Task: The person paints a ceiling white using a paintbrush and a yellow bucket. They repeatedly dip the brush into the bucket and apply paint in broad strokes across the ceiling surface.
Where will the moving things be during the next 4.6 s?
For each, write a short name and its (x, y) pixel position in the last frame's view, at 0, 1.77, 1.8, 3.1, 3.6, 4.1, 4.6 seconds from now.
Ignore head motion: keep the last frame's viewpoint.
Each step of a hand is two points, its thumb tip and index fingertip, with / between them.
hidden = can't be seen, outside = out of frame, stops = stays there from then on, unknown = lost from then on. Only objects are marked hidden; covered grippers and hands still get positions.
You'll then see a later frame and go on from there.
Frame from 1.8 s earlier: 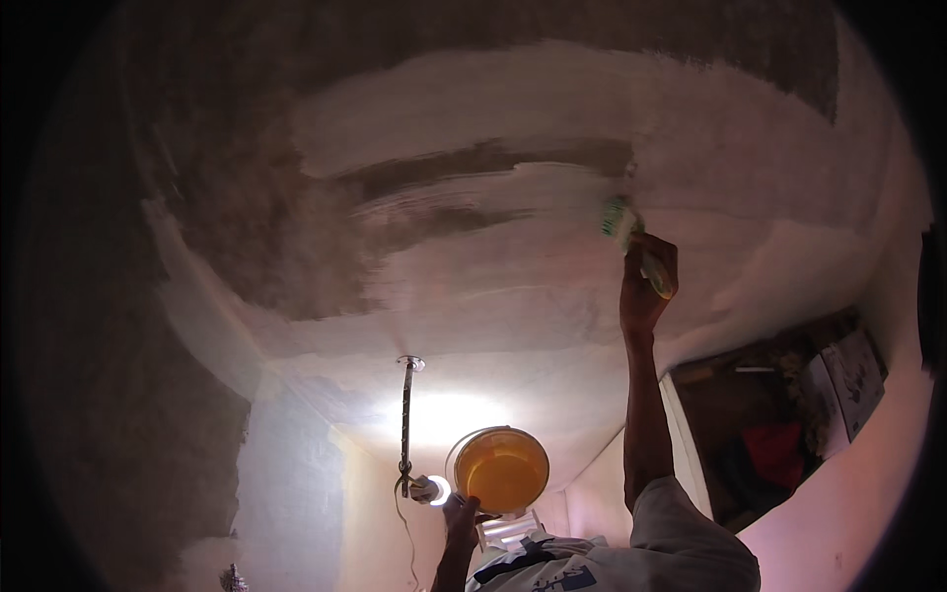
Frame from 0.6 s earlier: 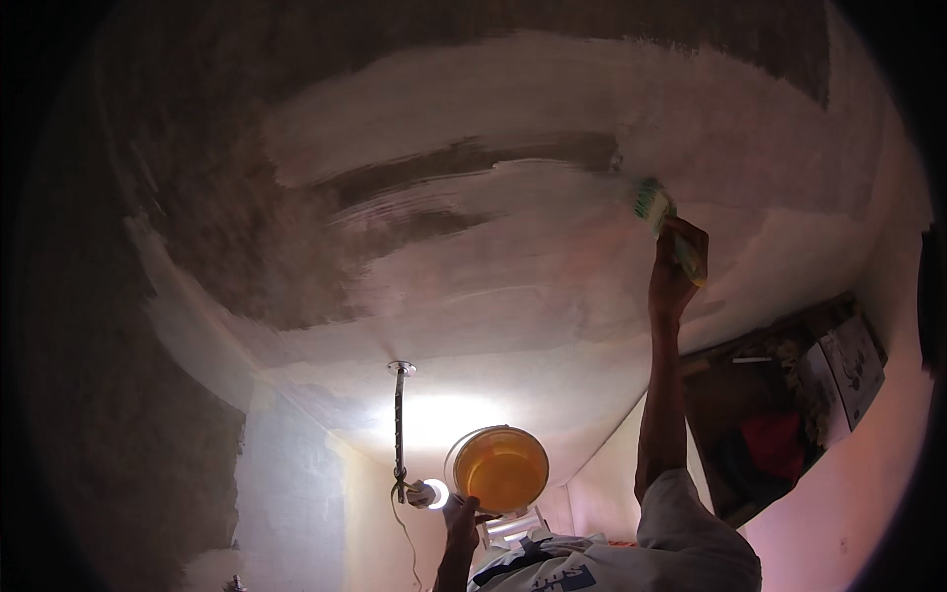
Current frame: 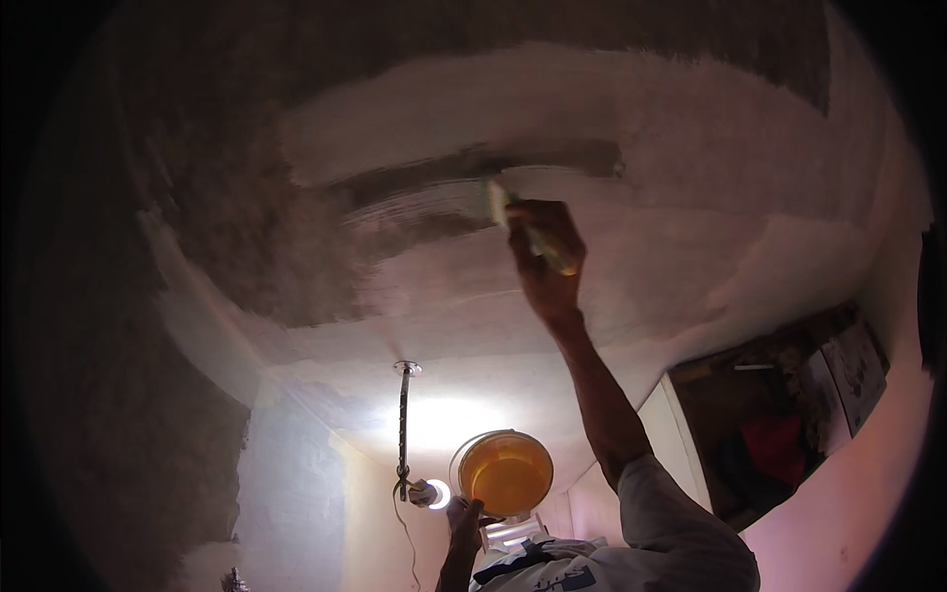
paintbrush with green bristles: (525, 225) (586, 185) (572, 186) (478, 190) (355, 223) (521, 196) (363, 242)
right hand: (517, 227)/(517, 213) (584, 187)/(583, 175) (563, 189)/(562, 179) (467, 198)/(465, 184) (353, 229)/(342, 217) (509, 192)/(506, 178) (357, 250)/(348, 239)

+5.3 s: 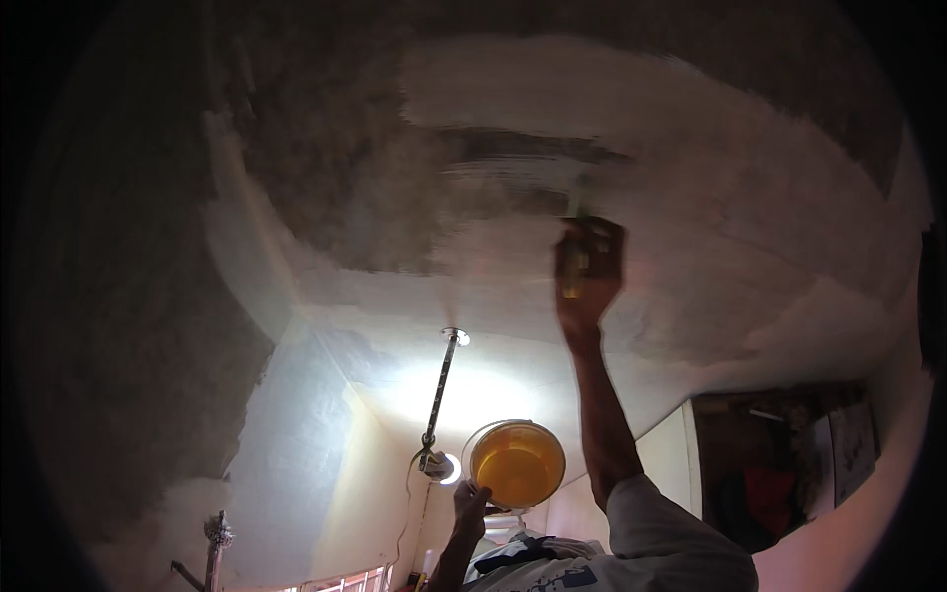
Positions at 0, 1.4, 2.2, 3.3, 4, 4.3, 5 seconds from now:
paintbrush with green bristles: (576, 243) (522, 439) (557, 338) (458, 227) (429, 240) (380, 238) (313, 244)
right hand: (568, 236)/(569, 222) (514, 446)/(510, 440) (566, 343)/(568, 327) (458, 239)/(452, 222) (420, 252)/(413, 239) (372, 254)/(364, 238) (310, 254)/(304, 243)

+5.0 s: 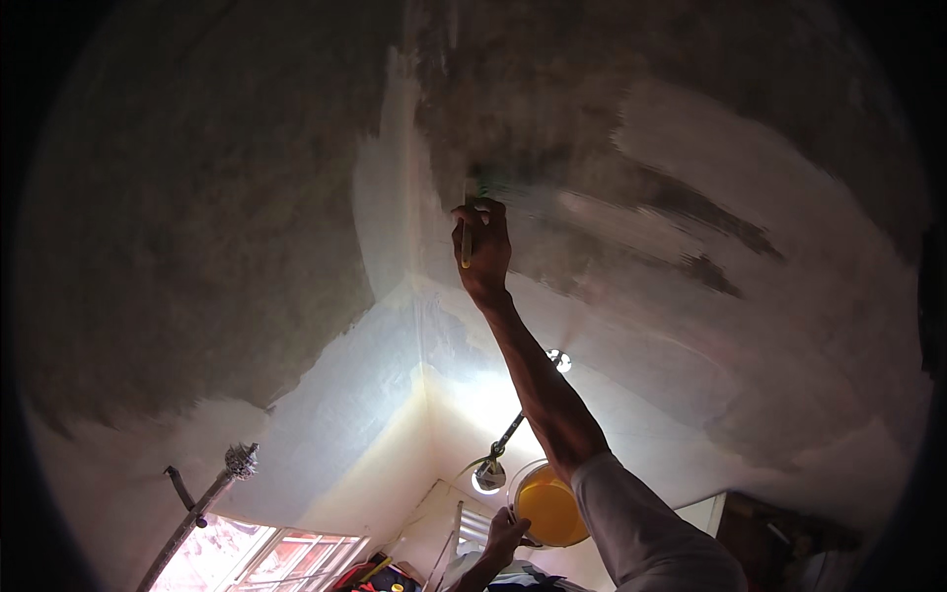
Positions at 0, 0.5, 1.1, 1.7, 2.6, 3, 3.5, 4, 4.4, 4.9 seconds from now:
paintbrush with green bristles: (469, 219) (616, 274) (656, 275) (749, 336) (754, 349) (662, 298) (781, 359) (695, 265) (796, 298) (693, 233)
right hand: (462, 227)/(461, 214) (611, 284)/(611, 268) (651, 282)/(656, 268) (746, 339)/(752, 325) (749, 351)/(755, 339) (656, 304)/(662, 290) (778, 358)/(784, 348) (684, 259)/(696, 247) (791, 292)/(798, 283) (682, 228)/(692, 212)

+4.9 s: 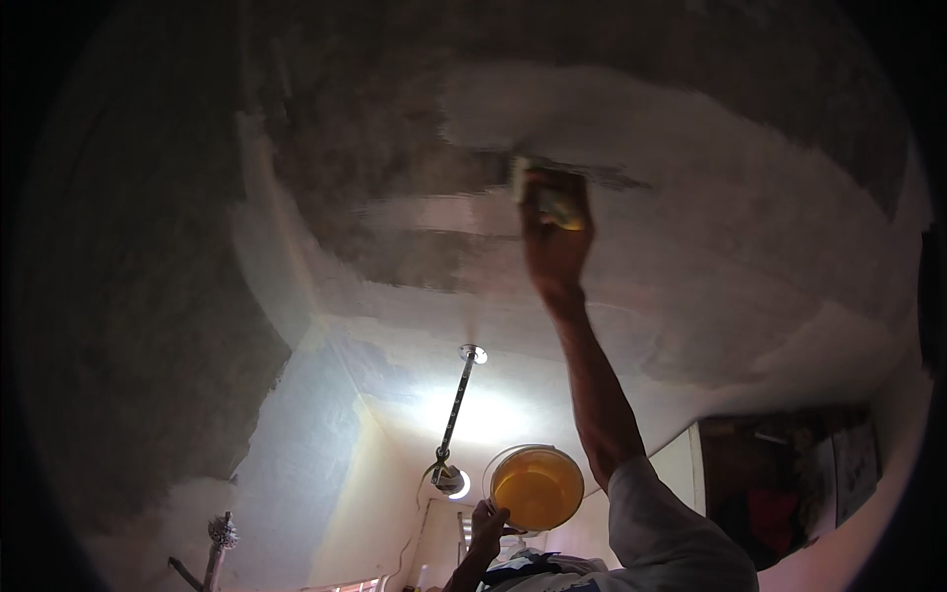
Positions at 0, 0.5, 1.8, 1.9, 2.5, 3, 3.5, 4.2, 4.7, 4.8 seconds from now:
paintbrush with green bristles: (542, 195) (590, 203) (443, 187) (443, 183) (453, 198) (560, 188) (441, 202) (520, 182) (529, 200) (590, 207)
right hand: (530, 195)/(533, 176) (592, 214)/(589, 190) (449, 198)/(442, 179) (441, 196)/(433, 180) (460, 206)/(450, 185) (559, 188)/(563, 176) (433, 212)/(427, 197) (522, 192)/(512, 171) (522, 196)/(527, 183) (579, 206)/(588, 192)

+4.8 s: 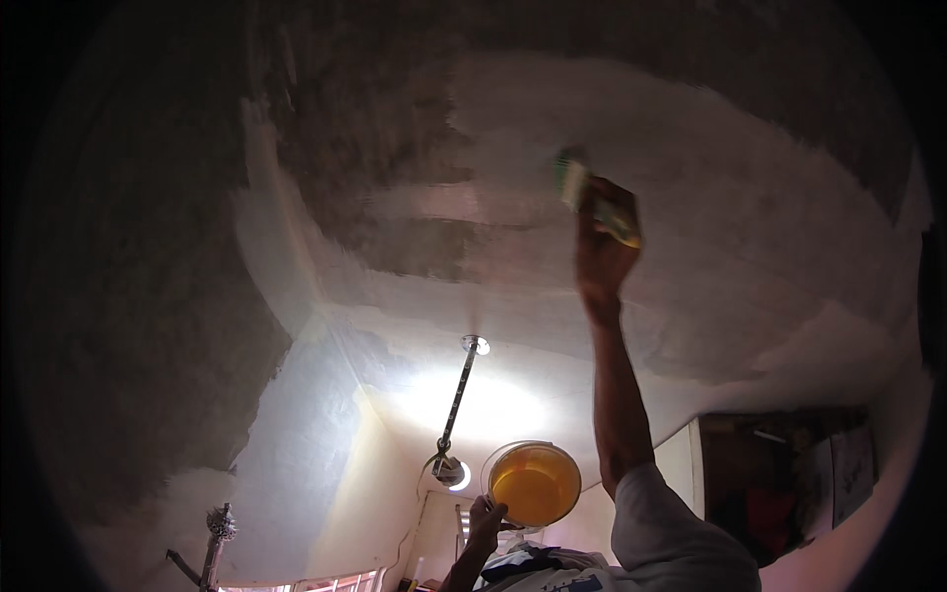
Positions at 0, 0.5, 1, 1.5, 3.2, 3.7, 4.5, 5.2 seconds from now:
paintbrush with green bristles: (595, 200) (529, 213) (495, 194) (546, 202) (675, 216) (683, 247) (677, 274) (511, 263)
right hand: (584, 200)/(593, 185) (518, 215)/(517, 198) (490, 201)/(487, 185) (532, 200)/(536, 184) (661, 212)/(667, 202) (672, 244)/(677, 232) (664, 271)/(667, 258) (507, 270)/(506, 257)

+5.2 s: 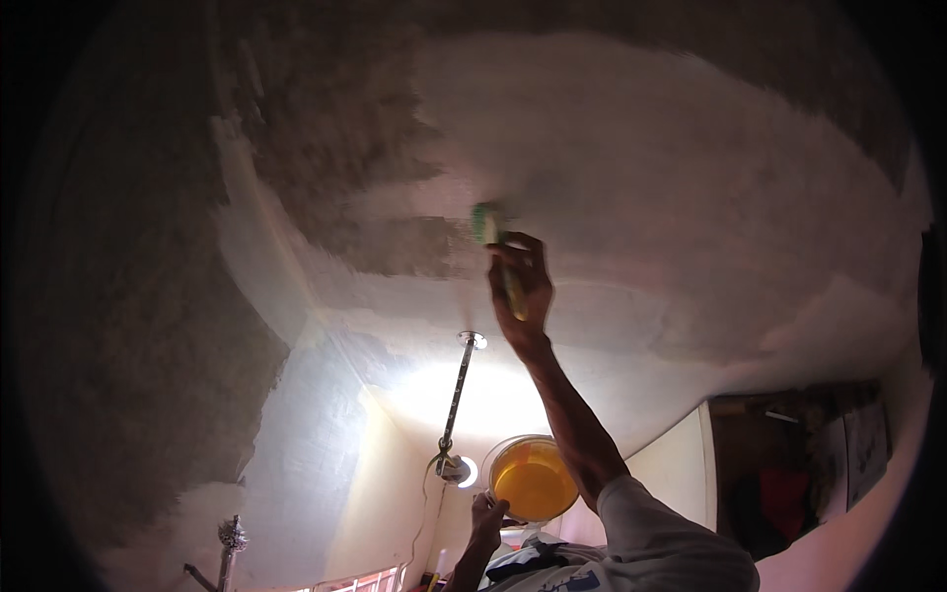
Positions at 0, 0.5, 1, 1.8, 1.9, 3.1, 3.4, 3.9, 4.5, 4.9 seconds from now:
paintbrush with green bristles: (500, 256) (471, 266) (562, 266) (466, 265) (484, 262) (681, 247) (775, 262) (692, 226) (798, 225) (726, 180)
yellow bucket: (534, 478) (529, 481) (531, 479) (531, 481) (531, 482) (547, 479) (547, 478) stops
right hand: (497, 263)/(494, 251) (462, 274)/(458, 257) (558, 270)/(558, 256) (464, 271)/(462, 255) (481, 268)/(479, 253) (675, 246)/(677, 235) (771, 259)/(775, 251) (689, 222)/(695, 207) (791, 218)/(798, 209) (721, 173)/(727, 163)

